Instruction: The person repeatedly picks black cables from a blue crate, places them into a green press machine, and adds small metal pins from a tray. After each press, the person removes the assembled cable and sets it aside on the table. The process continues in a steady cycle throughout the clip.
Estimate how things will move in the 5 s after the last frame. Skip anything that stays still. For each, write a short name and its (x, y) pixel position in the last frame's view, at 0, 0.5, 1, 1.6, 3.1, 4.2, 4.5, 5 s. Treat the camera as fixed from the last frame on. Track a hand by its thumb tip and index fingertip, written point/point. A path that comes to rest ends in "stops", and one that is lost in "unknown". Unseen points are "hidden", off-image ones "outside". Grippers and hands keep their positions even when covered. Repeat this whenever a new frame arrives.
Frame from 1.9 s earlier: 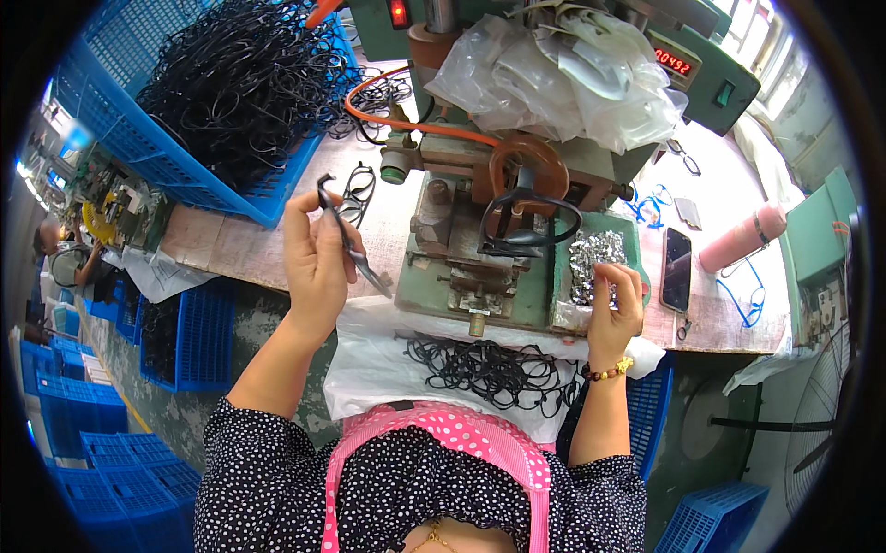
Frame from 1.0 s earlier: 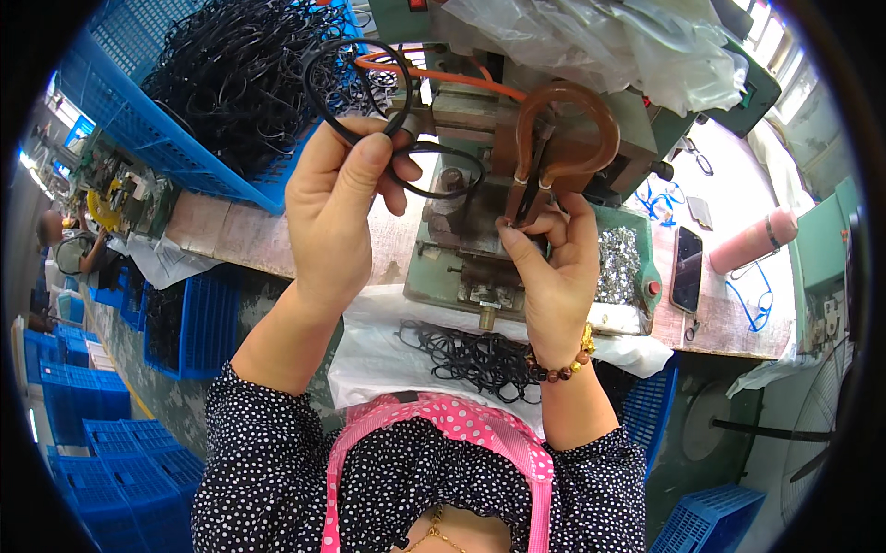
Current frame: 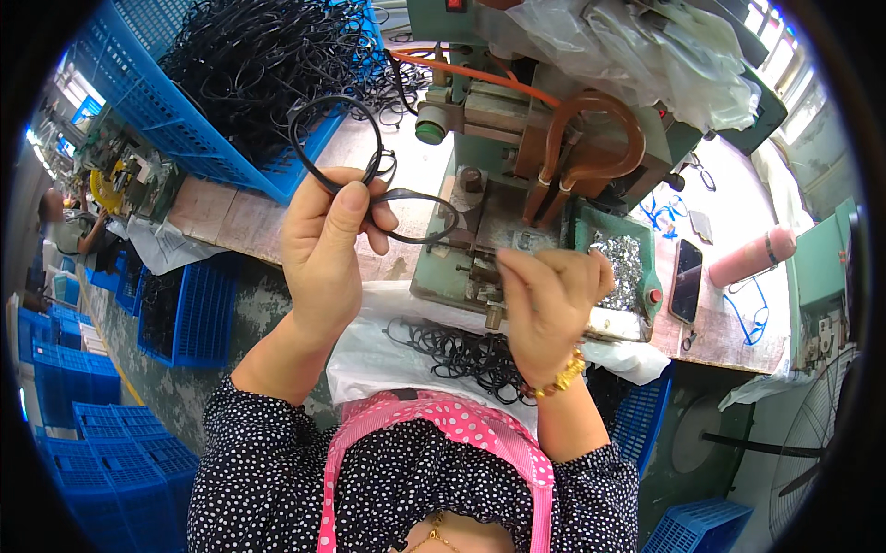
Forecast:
black eyeglass frame: (374, 182) (400, 154) (413, 141) (550, 224) (573, 229) hidden hidden hidden
black eyeglass frame: (387, 173) (387, 173) (387, 173) (387, 173) (371, 207) (416, 135) (454, 196) (544, 229)
left hand: (348, 189)/(367, 178) (386, 153)/(408, 148) (409, 148)/(422, 139) (532, 248)/(523, 230) (359, 181)/(358, 180) (408, 143)/(421, 130) (464, 216)/(473, 200) (532, 253)/(526, 232)
right hand: (511, 266)/(510, 254) (553, 253)/(557, 240) (521, 237)/(558, 197) (639, 264)/(654, 245) (616, 277)/(617, 266) (530, 241)/(558, 204) (533, 240)/(560, 197) (654, 272)/(663, 259)

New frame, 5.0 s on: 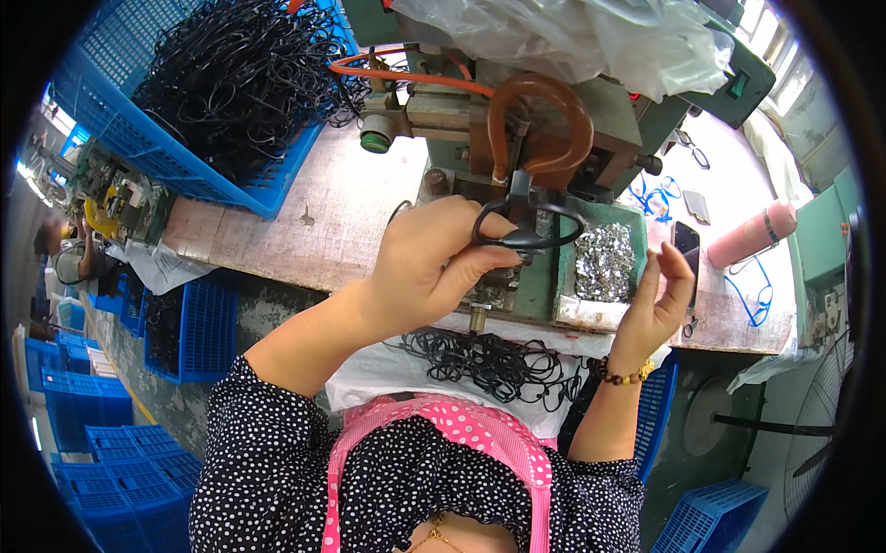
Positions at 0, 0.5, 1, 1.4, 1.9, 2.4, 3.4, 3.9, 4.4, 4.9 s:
black eyeglass frame: (526, 225) (549, 217) (558, 223) (558, 223) (558, 223) hidden hidden hidden hidden hidden
black eyeglass frame: (399, 213) (399, 213) (387, 234) (365, 238) (363, 206) (366, 144) (392, 149) (517, 202) (526, 239) (538, 222)
left hand: (508, 255)/(500, 233) (486, 252)/(485, 223) (374, 250)/(392, 219) (355, 240)/(353, 219) (359, 210)/(361, 214) (342, 163)/(367, 142) (377, 176)/(393, 161) (486, 233)/(491, 220) (501, 264)/(490, 242) (480, 251)/(481, 221)
right hand: (646, 261)/(656, 246) (595, 259)/(599, 258) (611, 265)/(612, 258) (609, 267)/(609, 257) (611, 267)/(608, 261) (528, 240)/(548, 203) (498, 235)/(529, 188) (622, 244)/(636, 216) (643, 272)/(651, 258) (605, 260)/(610, 260)

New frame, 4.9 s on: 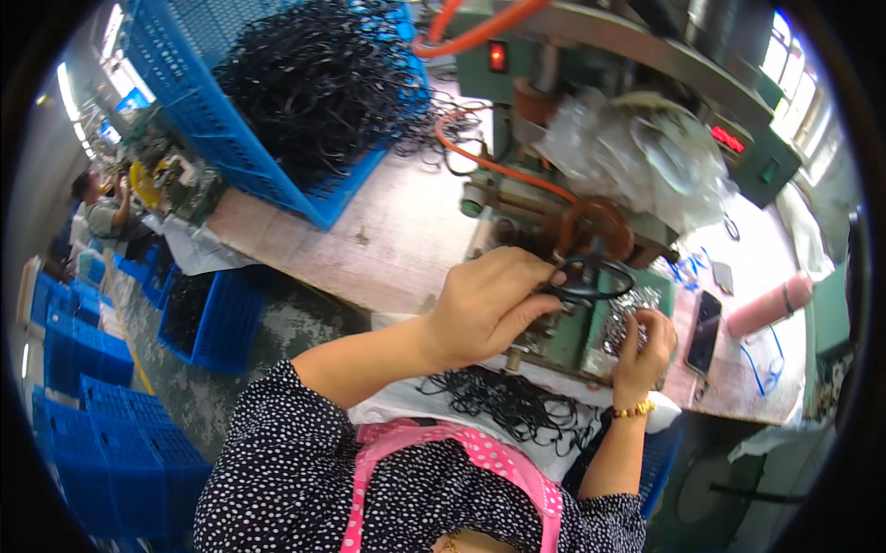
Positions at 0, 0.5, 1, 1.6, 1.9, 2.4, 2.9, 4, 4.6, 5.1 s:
blue plastic crate: (277, 91) (276, 72) (282, 89) (276, 88) (284, 86) (285, 109) stops
tangled heap of black eyeglass frames: (316, 88) (316, 88) (316, 88) (316, 88) (316, 88) (316, 88) (345, 72) (350, 101) (349, 102) (356, 118)
left hand: (534, 297)/(540, 271) (271, 129)/(225, 125) (269, 143)/(228, 133) (274, 149)/(231, 136) (285, 136)/(238, 127) (413, 274)/(401, 247) (340, 72)/(334, 24) (397, 151)/(403, 143) (459, 135)/(468, 124) (428, 215)/(450, 199)

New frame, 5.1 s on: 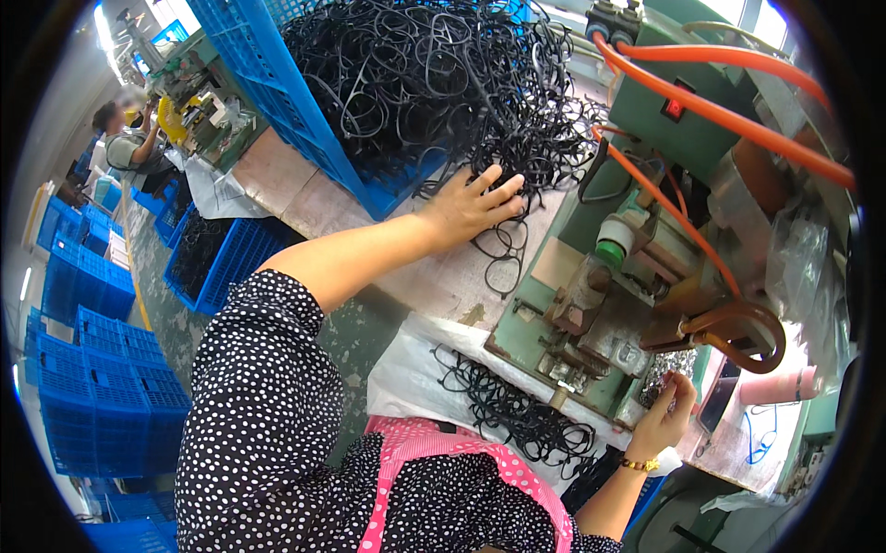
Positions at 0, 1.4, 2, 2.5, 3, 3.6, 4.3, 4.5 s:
black eyeglass frame: hidden hidden hidden hidden (445, 221) (575, 211) (574, 211) (588, 277)
left hand: (489, 214)/(517, 203) (436, 232)/(455, 222) (413, 225)/(430, 213) (458, 219)/(444, 219) (427, 205)/(424, 197) (592, 240)/(598, 231) (588, 238)/(597, 226) (601, 319)/(608, 303)
right hand: (673, 385)/(674, 376) (672, 381)/(675, 373) (673, 384)/(678, 377) (669, 387)/(676, 378) (663, 382)/(673, 371) (622, 345)/(662, 316) (619, 342)/(657, 313) (621, 339)/(661, 307)

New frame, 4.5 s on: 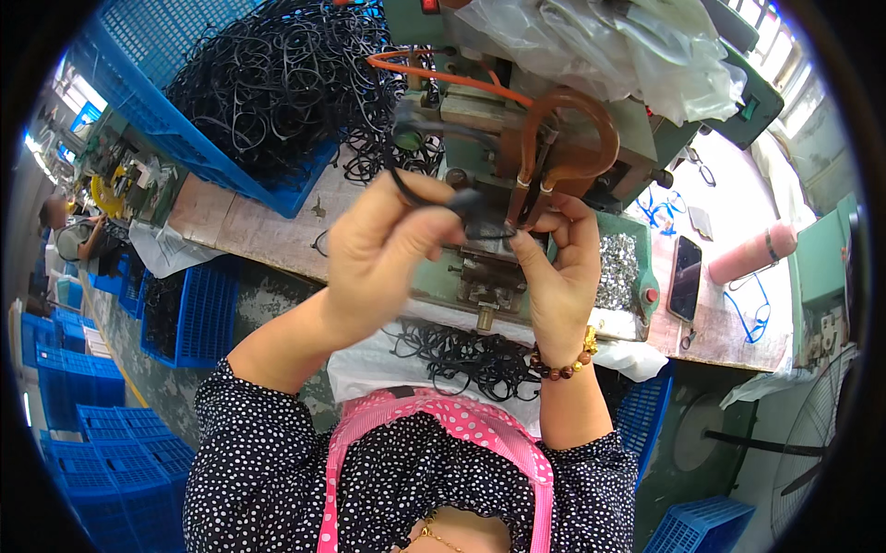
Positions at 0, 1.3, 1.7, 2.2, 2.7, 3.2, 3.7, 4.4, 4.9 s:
black eyeglass frame: (450, 187) (582, 209) (596, 218) (596, 218) (596, 218) hidden hidden hidden hidden
black eyeglass frame: hidden hidden hidden hidden hidden (327, 160) (347, 186) (451, 196) (537, 215)
left hand: (441, 207)/(449, 192) (543, 246)/(534, 221) (420, 249)/(420, 218) (384, 219)/(393, 203) (352, 174)/(356, 165) (319, 161)/(323, 163) (317, 167)/(332, 189) (452, 221)/(451, 200) (519, 249)/(507, 231)
right hand: (514, 236)/(547, 193) (606, 263)/(612, 255) (621, 273)/(624, 263) (620, 272)/(622, 260) (620, 274)/(622, 261) (616, 282)/(616, 274) (597, 271)/(602, 260) (521, 239)/(548, 203) (647, 276)/(656, 260)

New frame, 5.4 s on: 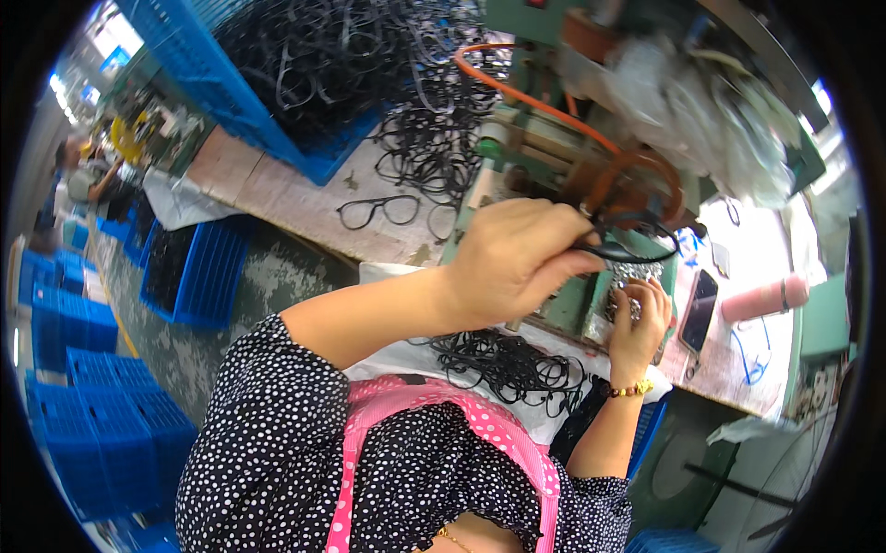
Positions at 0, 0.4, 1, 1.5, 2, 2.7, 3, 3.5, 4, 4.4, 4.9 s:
black eyeglass frame: (378, 212) (378, 212) (378, 212) (378, 212) (408, 231) (505, 117) (508, 111) (551, 217) (570, 236) (599, 247) (619, 244)
left hand: (588, 267)/(581, 241) (526, 345)/(562, 331) (420, 438)/(456, 452) (386, 225)/(379, 202) (381, 234)/(392, 220) (470, 145)/(473, 141) (487, 134)/(489, 131) (537, 240)/(542, 228) (556, 258)/(554, 242) (562, 257)/(564, 242) (421, 207)/(428, 197)
right hand: (623, 295)/(628, 292) (643, 296)/(643, 292) (637, 298)/(641, 289) (637, 302)/(639, 292) (637, 304)/(640, 294) (565, 248)/(600, 217) (563, 247)/(596, 214) (573, 251)/(608, 211) (676, 306)/(689, 294) (616, 302)/(624, 298) (631, 298)/(633, 294)

